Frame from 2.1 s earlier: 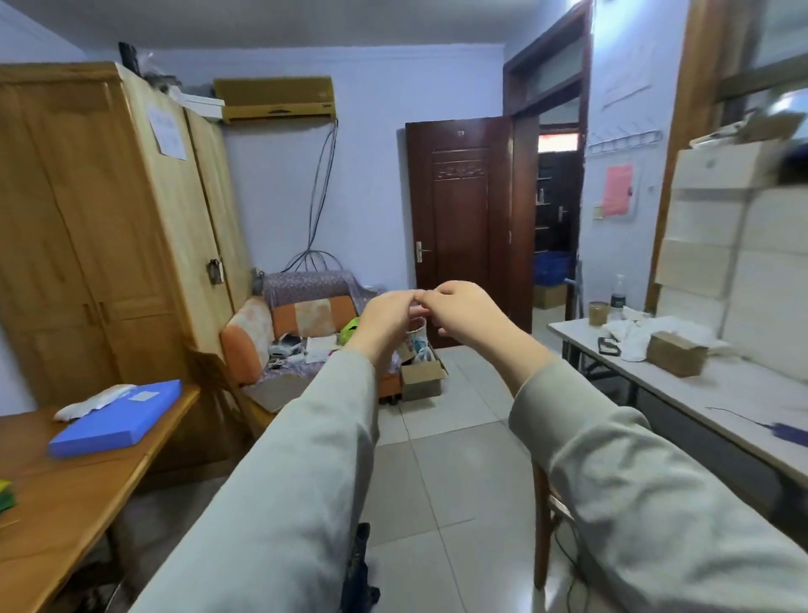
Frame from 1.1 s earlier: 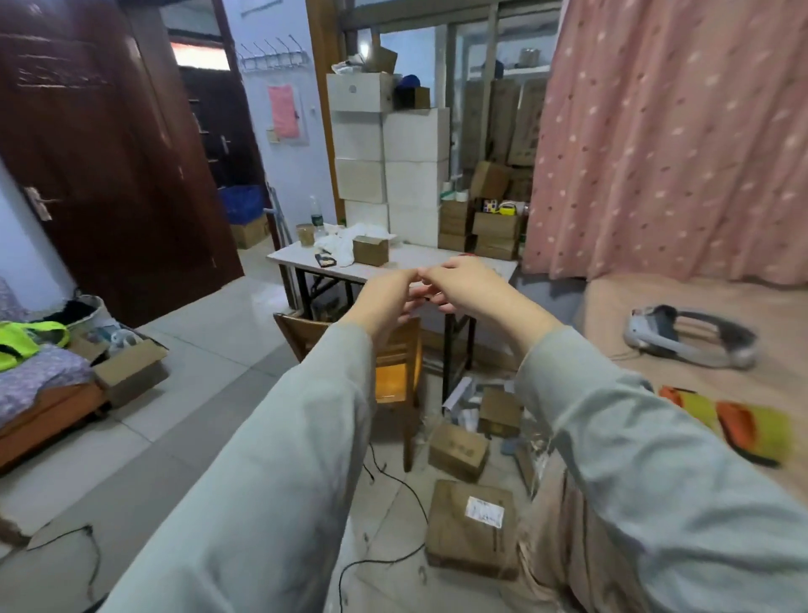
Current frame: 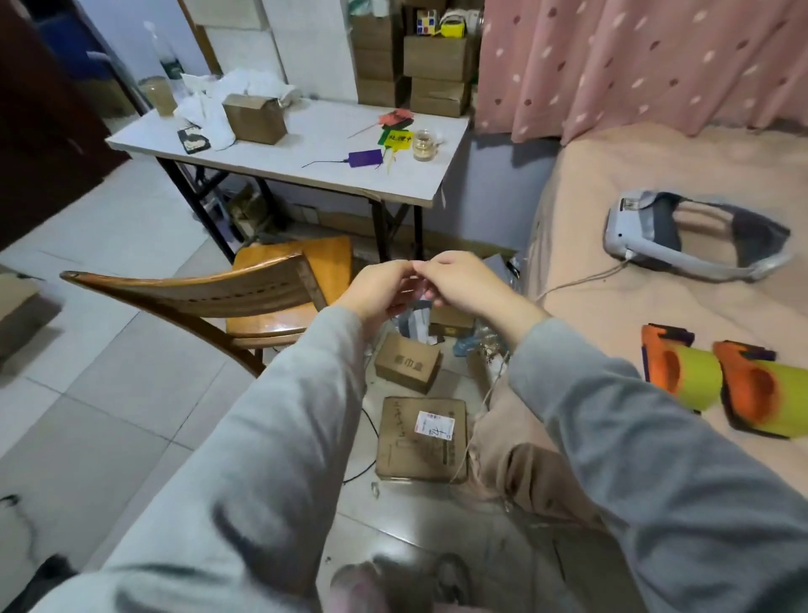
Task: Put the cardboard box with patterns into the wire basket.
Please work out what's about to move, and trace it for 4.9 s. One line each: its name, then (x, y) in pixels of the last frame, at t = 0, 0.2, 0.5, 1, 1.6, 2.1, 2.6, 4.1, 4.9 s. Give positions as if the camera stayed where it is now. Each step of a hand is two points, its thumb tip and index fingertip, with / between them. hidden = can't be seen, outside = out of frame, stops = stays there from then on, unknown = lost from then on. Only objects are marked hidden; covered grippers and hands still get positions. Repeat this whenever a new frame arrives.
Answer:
flat cardboard box with printed drawing and label: (422, 439) (422, 439) (422, 439) (422, 439) (423, 441) (422, 443) (423, 442) (413, 428) (383, 422)
left hand: (418, 267)/(435, 273) (435, 274)/(449, 279) (429, 297)/(438, 302) (418, 358)/(423, 361) (393, 400)/(391, 408) (392, 405)/(396, 412) (393, 405)/(397, 419) (365, 392)/(381, 402) (288, 370)/(310, 391)
right hand: (412, 256)/(418, 290) (432, 268)/(433, 290) (427, 295)/(426, 312) (423, 358)/(422, 366) (435, 397)/(438, 403) (451, 415)/(459, 417) (448, 414)/(450, 421) (441, 391)/(454, 410) (413, 347)/(442, 376)

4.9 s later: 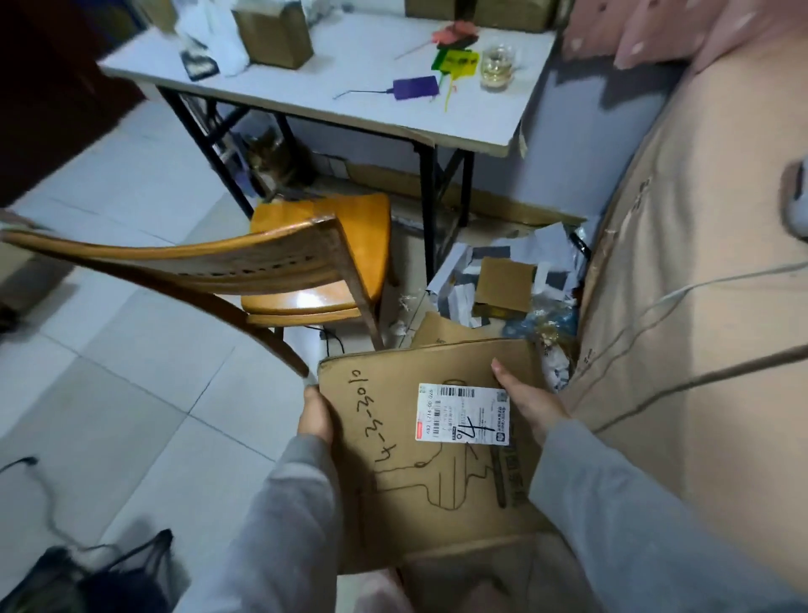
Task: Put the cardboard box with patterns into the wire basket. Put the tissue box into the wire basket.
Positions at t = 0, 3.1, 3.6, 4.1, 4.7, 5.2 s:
flat cardboard box with printed drawing and label: (436, 452) outside outside outside outside hidden
right hand: (485, 358)/(514, 391) outside unknown

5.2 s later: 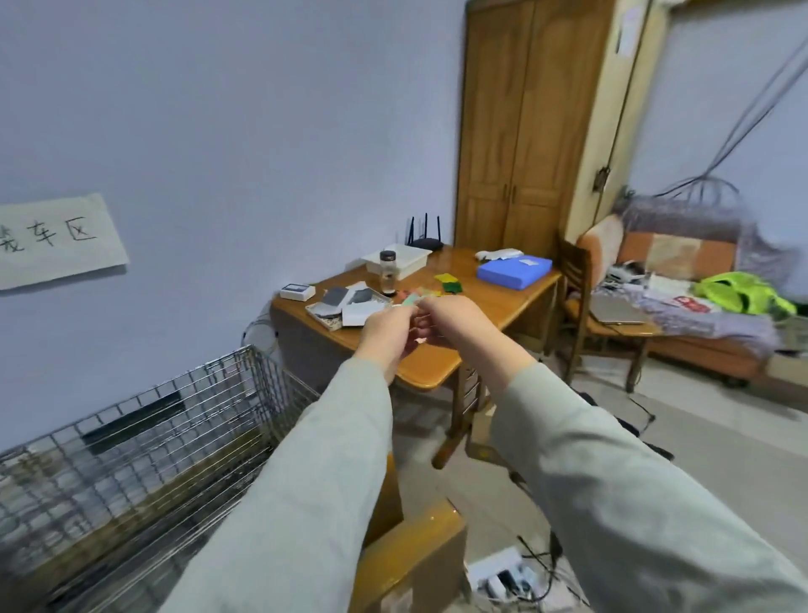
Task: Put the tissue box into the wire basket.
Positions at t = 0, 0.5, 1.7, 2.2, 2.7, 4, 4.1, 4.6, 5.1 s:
left hand: (415, 309)/(425, 312) (622, 286)/(633, 291) outside unknown
right hand: (421, 305)/(412, 315) (622, 283)/(619, 291) outside outside outside unknown

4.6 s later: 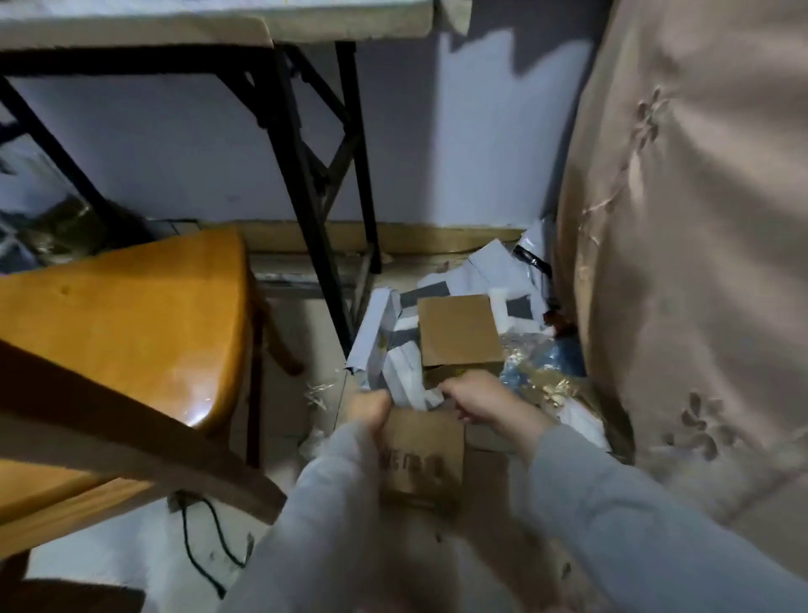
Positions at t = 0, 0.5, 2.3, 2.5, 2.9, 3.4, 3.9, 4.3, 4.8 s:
small brown tissue box with Chinese characters: (419, 458) (410, 443) hidden hidden hidden hidden hidden hidden hidden
left hand: (383, 395)/(380, 401) (371, 416)/(372, 438) unknown
right hand: (439, 383)/(443, 399) (439, 423)/(456, 423) unknown

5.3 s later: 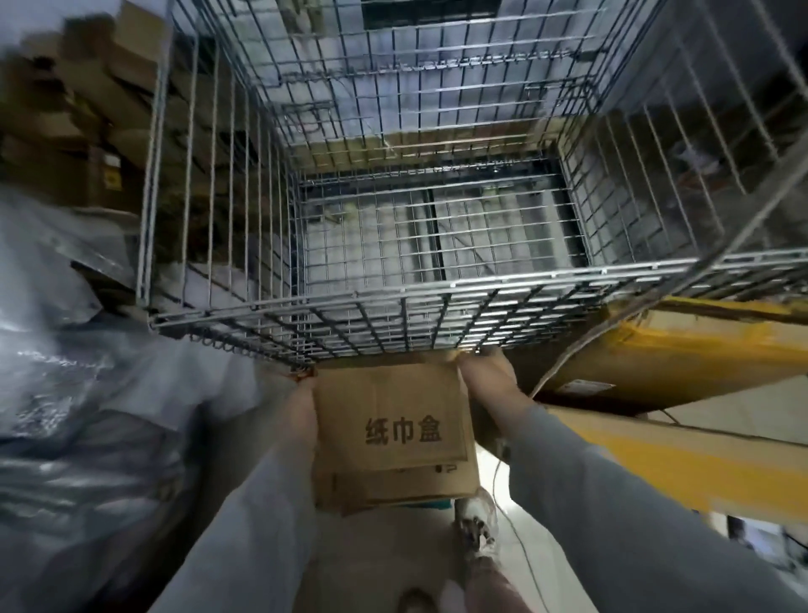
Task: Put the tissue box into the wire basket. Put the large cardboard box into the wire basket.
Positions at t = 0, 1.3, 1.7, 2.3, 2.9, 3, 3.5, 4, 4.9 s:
small brown tissue box with Chinese characters: (391, 420) hidden hidden hidden hidden hidden hidden (331, 405) (331, 405)

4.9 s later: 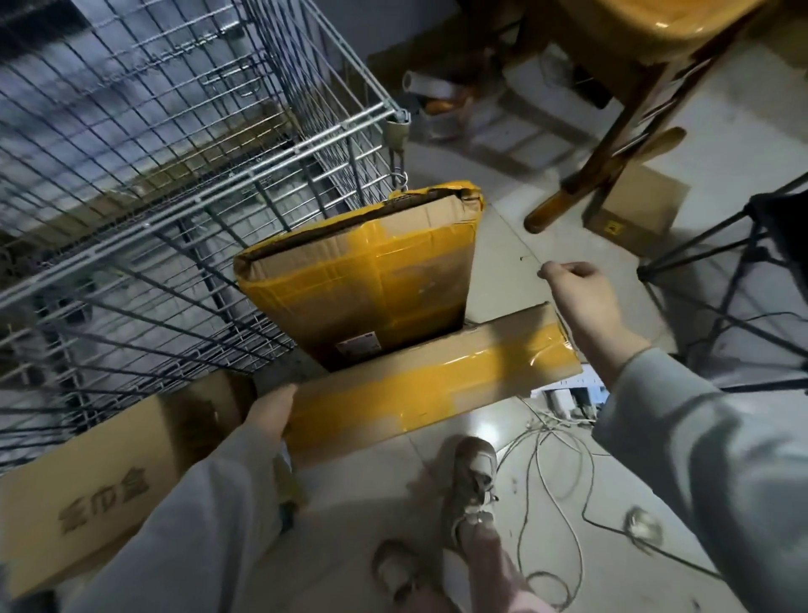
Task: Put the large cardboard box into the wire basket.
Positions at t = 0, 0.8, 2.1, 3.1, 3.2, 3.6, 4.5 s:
large cardboard box with yellow tape: (427, 386) (425, 382) (341, 346) hidden hidden hidden hidden
left hand: (300, 386)/(303, 400) (427, 431)/(406, 341) outside/(274, 48) unknown
right hand: (545, 263)/(548, 269) (445, 396)/(431, 321) (580, 612)/outside unknown

